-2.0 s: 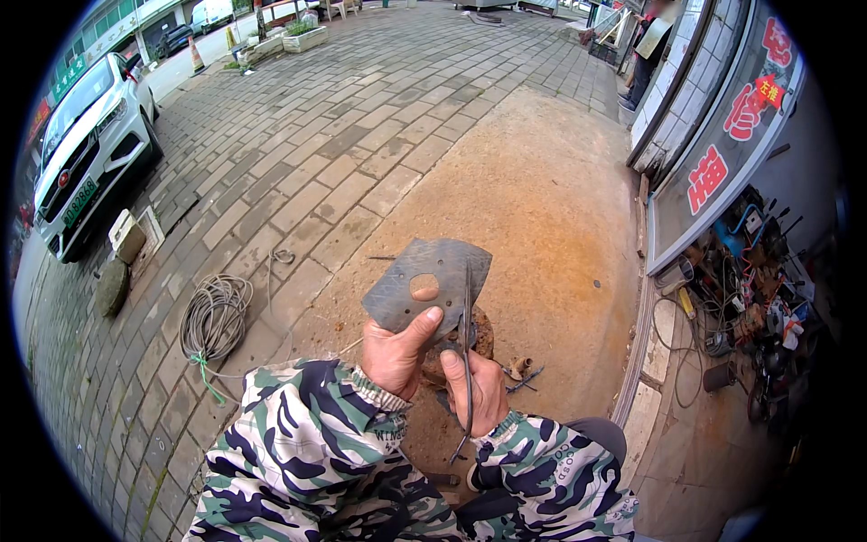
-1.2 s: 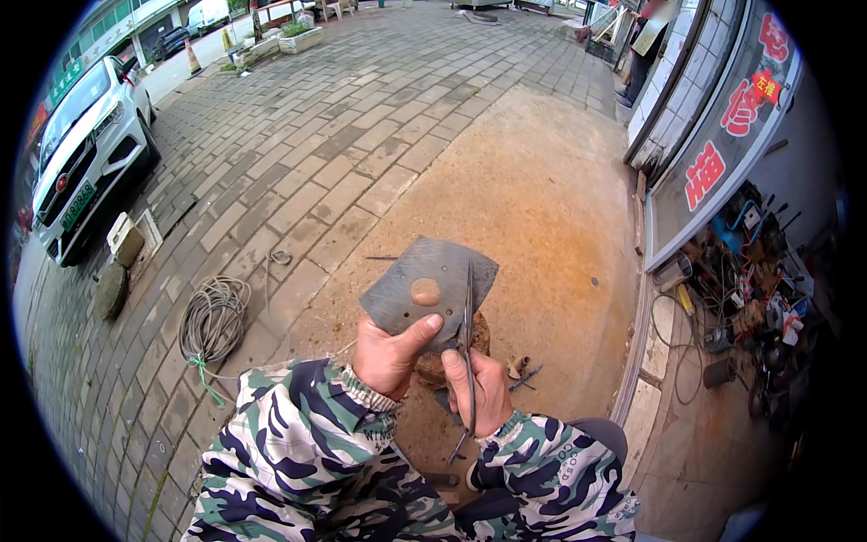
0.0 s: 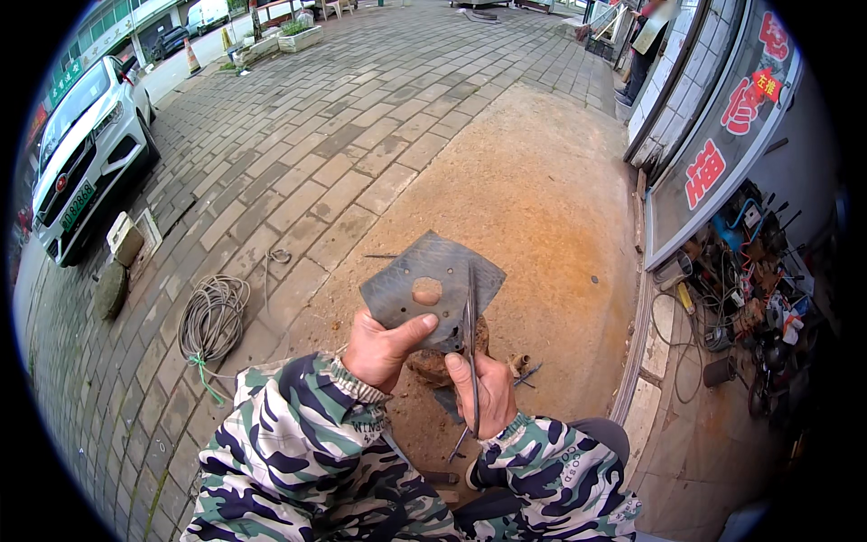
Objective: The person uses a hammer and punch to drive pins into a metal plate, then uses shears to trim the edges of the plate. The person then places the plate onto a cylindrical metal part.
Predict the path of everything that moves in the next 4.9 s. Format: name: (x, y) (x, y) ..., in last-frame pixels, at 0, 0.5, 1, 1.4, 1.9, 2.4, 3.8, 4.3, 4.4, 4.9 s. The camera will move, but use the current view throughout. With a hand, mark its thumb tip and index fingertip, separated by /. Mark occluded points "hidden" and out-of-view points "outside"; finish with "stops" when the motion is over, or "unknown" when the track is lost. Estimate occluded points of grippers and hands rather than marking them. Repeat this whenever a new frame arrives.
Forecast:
gray gasket sheet with holes: (429, 287) (424, 288) (428, 303) (431, 304) (435, 306) (435, 306) (429, 312) (426, 311) (426, 311) (418, 307)
left hand: (434, 320)/(429, 294) (423, 320)/(421, 290) (426, 336)/(427, 302) (427, 337)/(427, 306) (432, 339)/(432, 306) (433, 341)/(433, 311) (421, 346)/(430, 318) (418, 343)/(425, 314) (419, 342)/(426, 314) (406, 338)/(410, 309)
right hand: (450, 356)/(450, 371) (445, 365)/(455, 383) (452, 362)/(453, 386) (455, 360)/(453, 383) (456, 358)/(452, 378) (458, 357)/(454, 376) (454, 366)/(457, 385) (455, 366)/(460, 386) (455, 367)/(459, 382) (449, 376)/(459, 393)

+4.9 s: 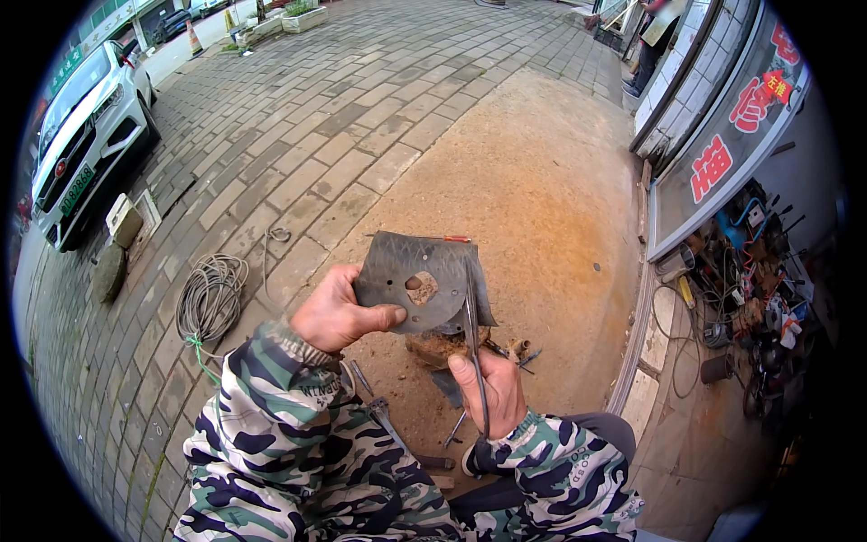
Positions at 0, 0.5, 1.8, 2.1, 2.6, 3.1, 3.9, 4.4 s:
gray gasket sheet with holes: (421, 286) (423, 299) (428, 281) (434, 271) (427, 279) stops
left hand: (408, 318)/(413, 288) (409, 334)/(418, 304) (397, 293)/(402, 262) (427, 307)/(431, 264) (440, 306)/(429, 282) (444, 310)/(436, 285) (435, 304)/(430, 281) (438, 311)/(435, 285)
right hand: (451, 359)/(461, 377) (454, 352)/(455, 376) (456, 357)/(457, 372) (452, 355)/(448, 363) (441, 353)/(440, 356) (446, 351)/(441, 355) (446, 355)/(446, 365) (450, 350)/(447, 360)

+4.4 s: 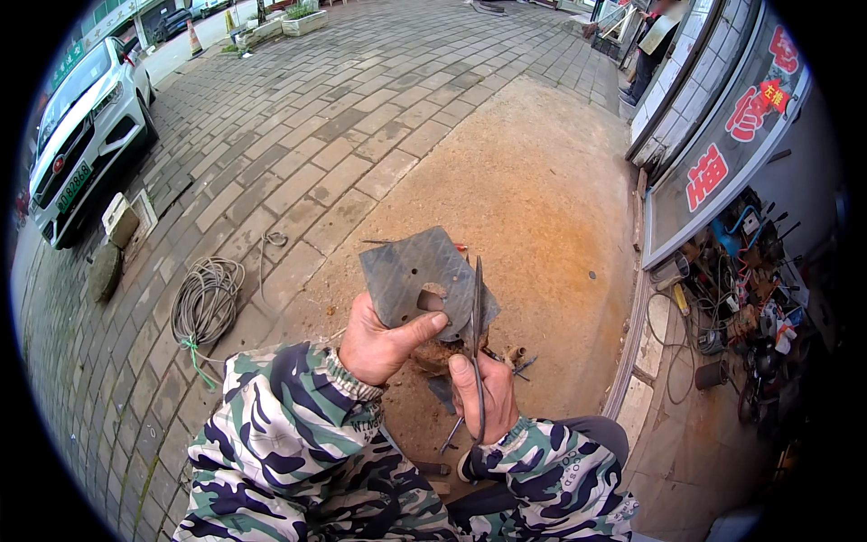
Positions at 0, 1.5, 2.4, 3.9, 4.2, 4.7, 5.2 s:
gray gasket sheet with holes: (427, 286) (416, 287) (415, 291) (412, 294) (413, 295) (408, 294) (414, 291)
long metal shears: (475, 347) (464, 352) (465, 352) (462, 359) stops
left hand: (441, 319)/(439, 294) (437, 308)/(430, 293) (437, 311)/(433, 297) (424, 324)/(423, 302) (427, 325)/(425, 307) (421, 326)/(421, 304) (418, 324)/(417, 297)
right hand: (453, 358)/(448, 368) (439, 368)/(436, 364) (440, 365)/(438, 365) (437, 376)/(448, 393) (439, 374)/(443, 389) (436, 374)/(442, 386) (439, 381)/(449, 393)

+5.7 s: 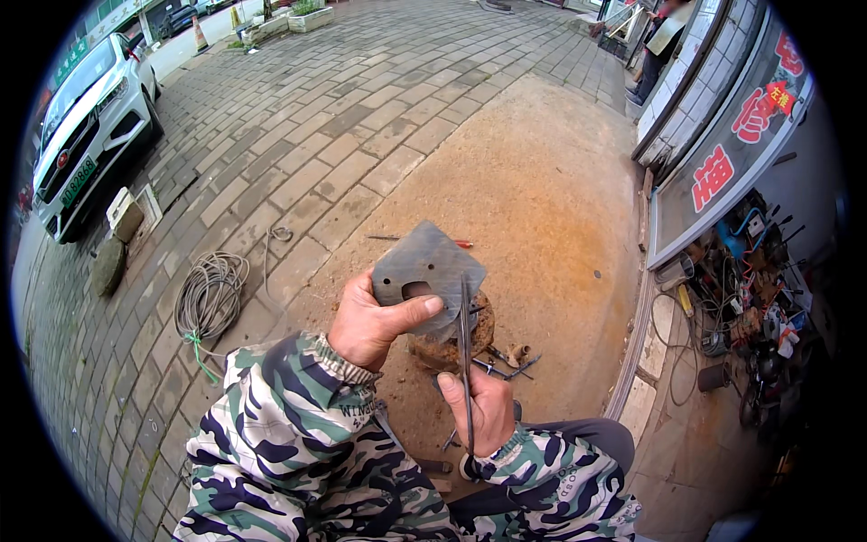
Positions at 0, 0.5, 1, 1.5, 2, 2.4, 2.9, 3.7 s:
gray gasket sheet with holes: (425, 280) (431, 289) (429, 291) (427, 292) (422, 293) (431, 302) stops
left hand: (439, 304)/(434, 275) (445, 314)/(439, 281) (442, 314)/(437, 277) (433, 316)/(435, 277) (433, 320)/(434, 280) stops

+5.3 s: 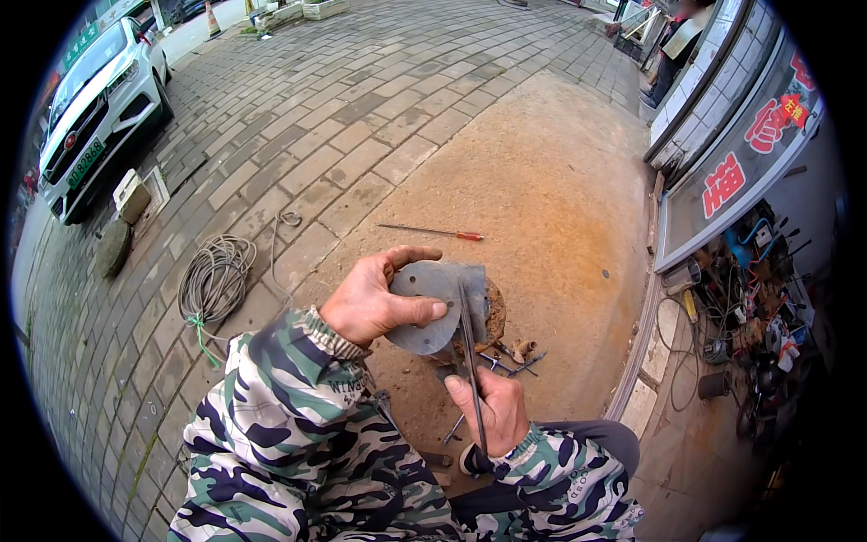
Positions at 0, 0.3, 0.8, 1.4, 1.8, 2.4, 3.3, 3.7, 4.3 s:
gray gasket sheet with holes: (431, 306) (426, 306) (423, 310) (423, 322) (423, 322) (462, 302) (449, 302) stops
long metal shears: (471, 360) (468, 362) (467, 365) (470, 364) (471, 365) (500, 353) (488, 355) stops
left hand: (446, 310)/(438, 258) (440, 314)/(436, 259) (436, 319)/(434, 264) (441, 336)/(443, 274) (441, 337)/(443, 274) (449, 306)/(461, 274) (465, 312)/(463, 289) stops
right hand: (448, 379)/(465, 392) (448, 383)/(466, 397) (449, 388)/(472, 403) (450, 382)/(471, 400) (451, 384)/(471, 400) (472, 368)/(470, 374) (462, 367)/(463, 376) stops

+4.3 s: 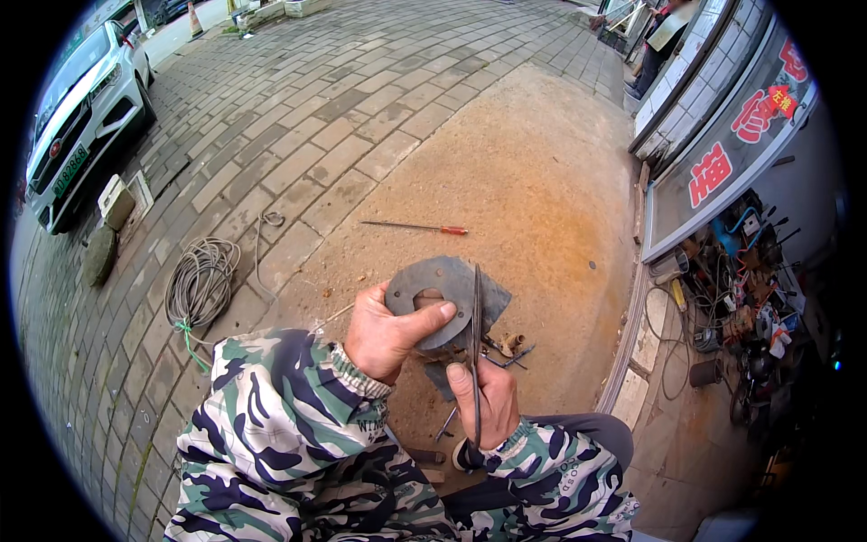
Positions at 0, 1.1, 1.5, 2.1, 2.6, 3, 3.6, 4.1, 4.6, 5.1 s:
gray gasket sheet with holes: (432, 302) (428, 298) (421, 298) (420, 296) (418, 303) (424, 305) (419, 304) (415, 301) (419, 312) (419, 316)
left hand: (447, 311)/(447, 285) (448, 309)/(445, 283) (442, 309)/(440, 282) (437, 311)/(438, 282) (437, 319)/(435, 298) (441, 324)/(436, 307) (435, 324)/(438, 293) (427, 323)/(431, 288) (439, 312)/(437, 293) (439, 317)/(439, 297)
right hand: (450, 365)/(454, 373) (452, 366)/(458, 378) (450, 369)/(459, 383) (450, 374)/(467, 392) (448, 376)/(461, 392) (452, 370)/(461, 388) (451, 374)/(465, 391) (447, 379)/(463, 394) (443, 378)/(457, 390) (441, 376)/(457, 389)

